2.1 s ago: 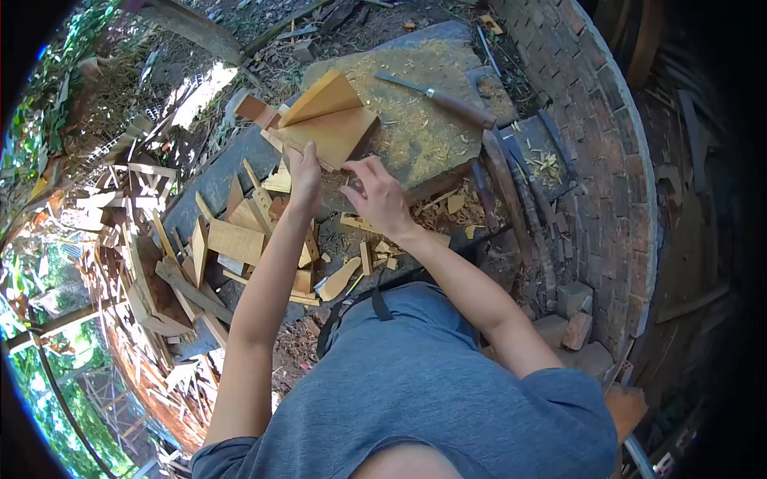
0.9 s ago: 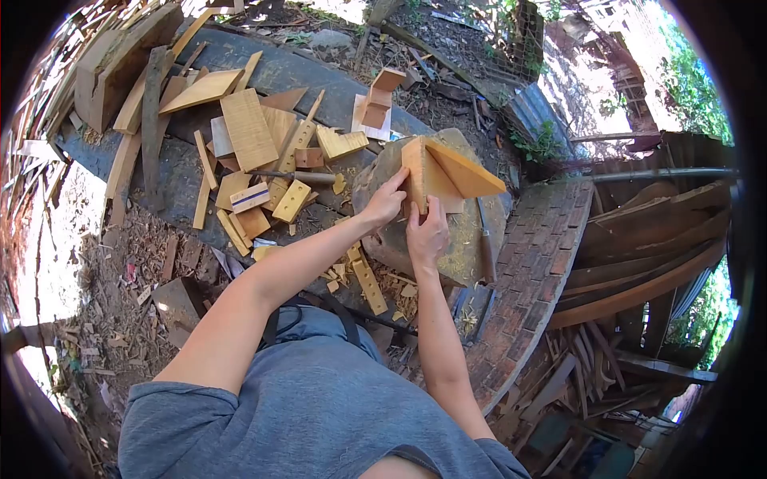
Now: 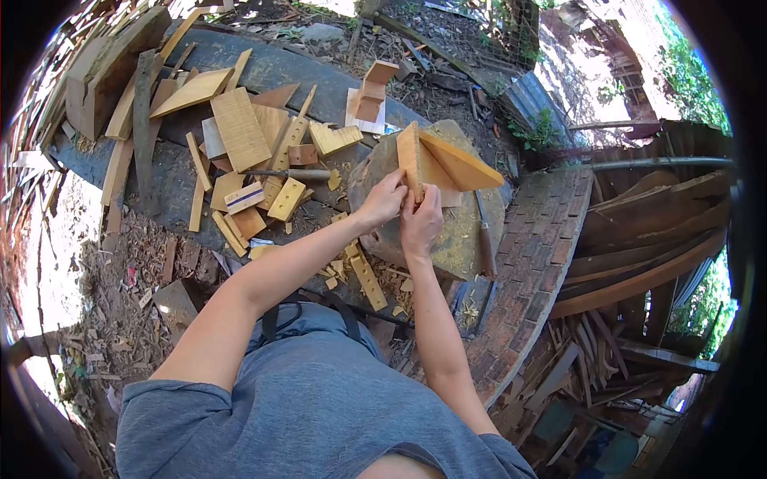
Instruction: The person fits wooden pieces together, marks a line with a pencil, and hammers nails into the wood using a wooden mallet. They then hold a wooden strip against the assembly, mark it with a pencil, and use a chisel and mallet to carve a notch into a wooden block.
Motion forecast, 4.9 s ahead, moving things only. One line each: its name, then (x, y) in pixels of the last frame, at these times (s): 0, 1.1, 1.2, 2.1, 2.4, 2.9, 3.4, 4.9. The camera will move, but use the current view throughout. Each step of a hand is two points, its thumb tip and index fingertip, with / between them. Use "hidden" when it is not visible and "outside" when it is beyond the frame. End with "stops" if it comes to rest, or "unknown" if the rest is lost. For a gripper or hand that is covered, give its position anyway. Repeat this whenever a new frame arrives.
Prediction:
joined triangular wooden assembly: (451, 168) (425, 172) (411, 163) (314, 82) stops
pale rectangular wooden board: (410, 159) (300, 198) (295, 201) (210, 253) (253, 216) (403, 205) (415, 220) (428, 208)
long blade with reddish handle: (448, 295) (448, 295) (448, 295) (448, 295) (448, 295) (448, 295) (439, 288) (444, 229)
left hand: (404, 187)/(402, 170) (297, 191)/(298, 192) (291, 193)/(293, 194) (197, 250)/(206, 250) (236, 205)/(243, 207) (400, 203)/(392, 169) (420, 228)/(398, 192) (301, 90)/(279, 88)
right hand: (411, 190)/(421, 186) (397, 203)/(450, 187) (386, 198)/(436, 176) (291, 112)/(318, 100) (303, 222)/(306, 202) (441, 332)/(442, 327) (417, 315)/(426, 306) (436, 222)/(435, 218)

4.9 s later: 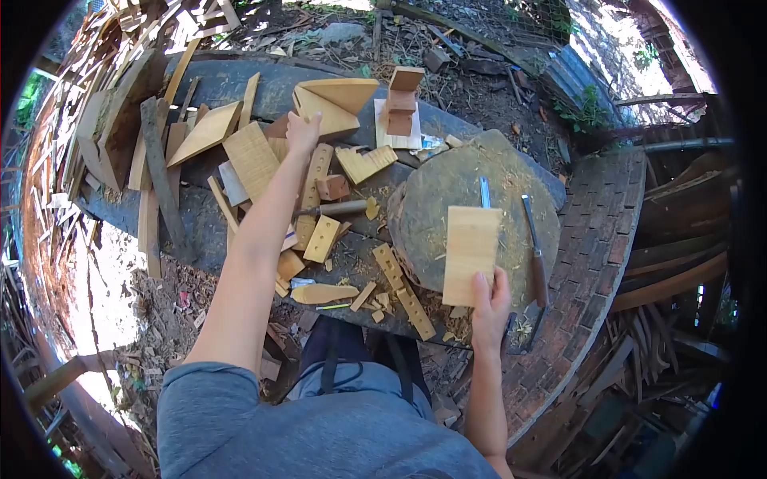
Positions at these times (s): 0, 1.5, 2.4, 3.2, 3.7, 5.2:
joined triangular wooden assembly: (332, 105) (455, 202) (466, 240) (469, 247) (471, 249) (466, 234)
pale rectangular wooden board: (471, 255) (498, 246) (467, 190) (466, 193) (468, 195) (421, 214)
left hand: (319, 114)/(295, 114) (471, 219)/(435, 179) (429, 210)/(420, 193) (454, 192)/(426, 174) (450, 191)/(428, 174) (431, 244)/(410, 207)
right hand: (479, 273)/(479, 265) (511, 265)/(511, 245) (492, 189)/(487, 183) (492, 193)/(489, 187) (497, 195)/(488, 193) (452, 288)/(469, 270)

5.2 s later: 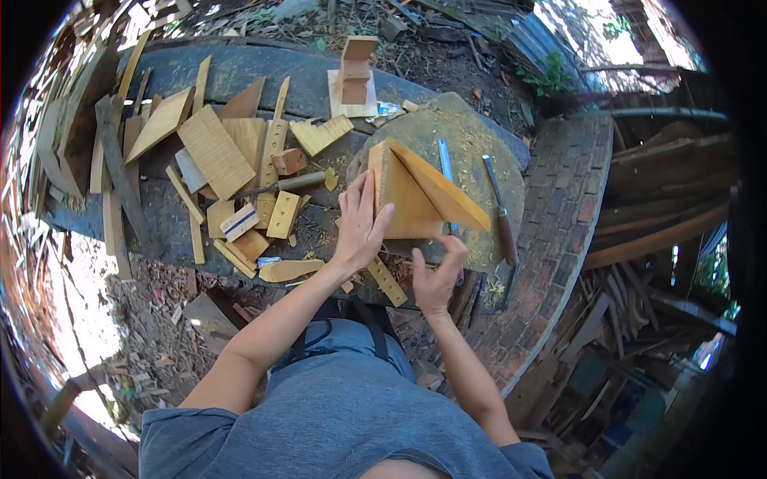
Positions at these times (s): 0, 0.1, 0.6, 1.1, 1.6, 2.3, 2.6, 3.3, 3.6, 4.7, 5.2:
joined triangular wooden assembly: (427, 196) (426, 193) (437, 193) (432, 188) (430, 195) (435, 199) (436, 199) (439, 199) (440, 201) (435, 196) (437, 184)
left hand: (391, 208)/(367, 173) (393, 207)/(368, 173) (399, 205)/(374, 172) (403, 197)/(378, 164) (388, 183)/(382, 175) (395, 187)/(387, 196) (394, 191)/(388, 198) (401, 189)/(393, 194) (396, 188)/(391, 189) (395, 190)/(390, 188) (403, 193)/(388, 175)
right hand: (417, 251)/(432, 232) (437, 237)/(455, 223) (450, 208)/(456, 200) (448, 199)/(453, 190) (450, 203)/(457, 184) (423, 234)/(457, 220) (423, 232)/(457, 221) (425, 232)/(454, 223) (426, 235)/(457, 224) (443, 224)/(465, 203) (439, 222)/(458, 203)

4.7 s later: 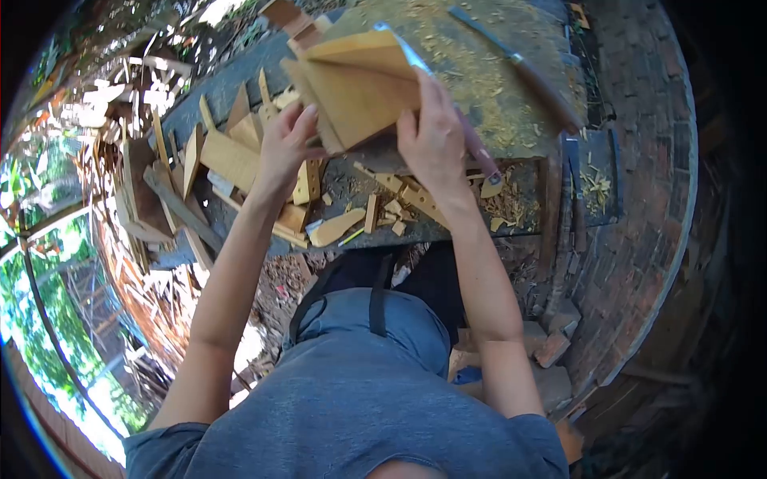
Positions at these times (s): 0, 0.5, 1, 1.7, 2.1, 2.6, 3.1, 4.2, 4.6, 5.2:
joined triangular wooden assembly: (362, 84) (376, 69) (369, 71) (364, 87) (364, 87) (364, 87) (364, 87) (364, 87) (364, 87) (365, 72)
pale rectangular wooden board: (312, 105) (329, 100) (331, 90) (298, 111) (292, 116) (292, 117) (294, 117) (293, 121) (300, 127) (254, 176)
yellow and blue pencil: (351, 237) (351, 237) (363, 220) (396, 174) (377, 157) (376, 155) (390, 154) (391, 178) (426, 167) hidden
left hand: (314, 106)/(325, 106) (321, 103)/(321, 94) (329, 107)/(331, 102) (319, 122)/(326, 112) (311, 123)/(317, 112) (313, 124)/(319, 117) (314, 125)/(320, 118) (307, 128)/(315, 119) (295, 150)/(305, 137) (236, 214)/(244, 192)
right hand: (407, 109)/(416, 67) (408, 109)/(420, 74) (343, 240)/(342, 236) (392, 171)/(398, 166) (370, 154)/(381, 151) (368, 149)/(372, 147) (380, 144)/(391, 146) (386, 171)/(390, 176) (406, 164)/(415, 147) (347, 136)/(384, 71)

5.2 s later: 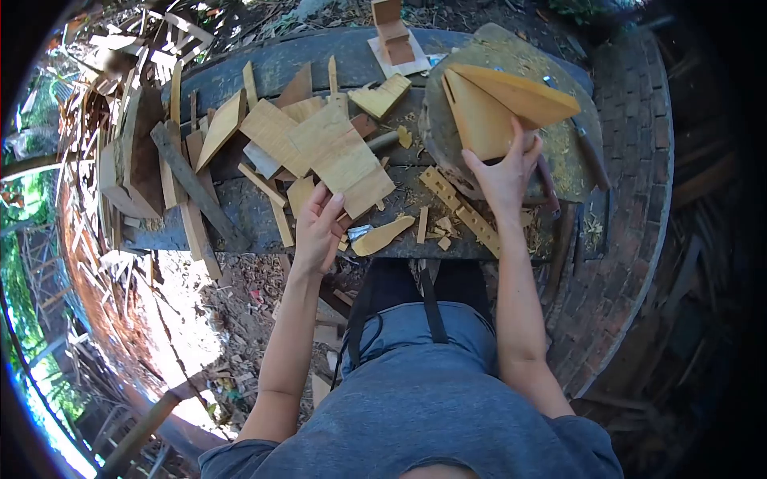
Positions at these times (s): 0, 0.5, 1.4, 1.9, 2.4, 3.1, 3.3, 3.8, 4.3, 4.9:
joined triangular wooden assembly: (501, 108) (308, 128) (310, 117) (416, 80) (511, 120) (496, 124) (500, 126) (535, 121) (533, 116) (519, 92)
pale rectangular wooden board: (342, 160) (264, 212) (270, 211) stops
yellow and blue pencil: hidden hidden (378, 133) (470, 168) (548, 191) hidden hidden hidden (545, 220) (545, 220)
left hand: (339, 194)/(343, 173) (268, 241)/(267, 221) (305, 154)/(290, 147) (359, 78)/(351, 66) (494, 112)/(489, 93) (478, 125)/(478, 103) (480, 133)/(483, 104) (532, 168)/(544, 122) (542, 108)/(552, 86) (484, 118)/(461, 80)
right hand: (471, 152)/(528, 117) (322, 150)/(353, 118) (332, 98)/(340, 108) (500, 94)/(450, 109) (564, 178)/(563, 166) (532, 96)/(532, 94) (525, 107)/(526, 101) (538, 151)/(543, 130) (507, 180)/(525, 151) (563, 66)/(566, 53)

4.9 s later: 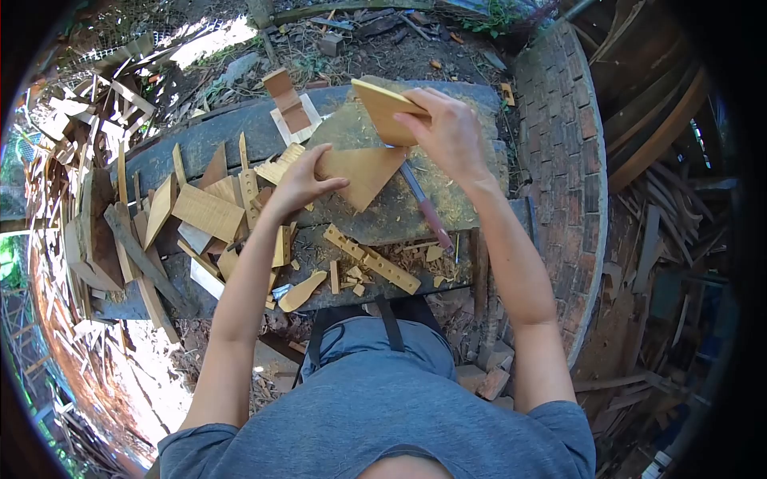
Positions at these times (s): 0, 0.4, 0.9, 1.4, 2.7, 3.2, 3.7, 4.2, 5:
joined triangular wooden assembly: (376, 146) (400, 164) (437, 182) (408, 202) (367, 193) (363, 205) (336, 192) (340, 180) (353, 167)
left hand: (347, 179)/(330, 146) (358, 186)/(336, 163) (386, 220)/(367, 180) (386, 232)/(395, 208) (375, 250)/(383, 224) (329, 229)/(348, 223) (320, 222)/(341, 215) (336, 199)/(370, 198) (357, 218)/(334, 184)
right hand: (398, 114)/(403, 97) (459, 148)/(463, 133) (488, 230)/(504, 210) (439, 252)/(459, 227) (380, 205)/(393, 182) (368, 255)/(390, 216) (359, 286)/(357, 281) (387, 180)/(399, 161) (392, 162)/(420, 143)

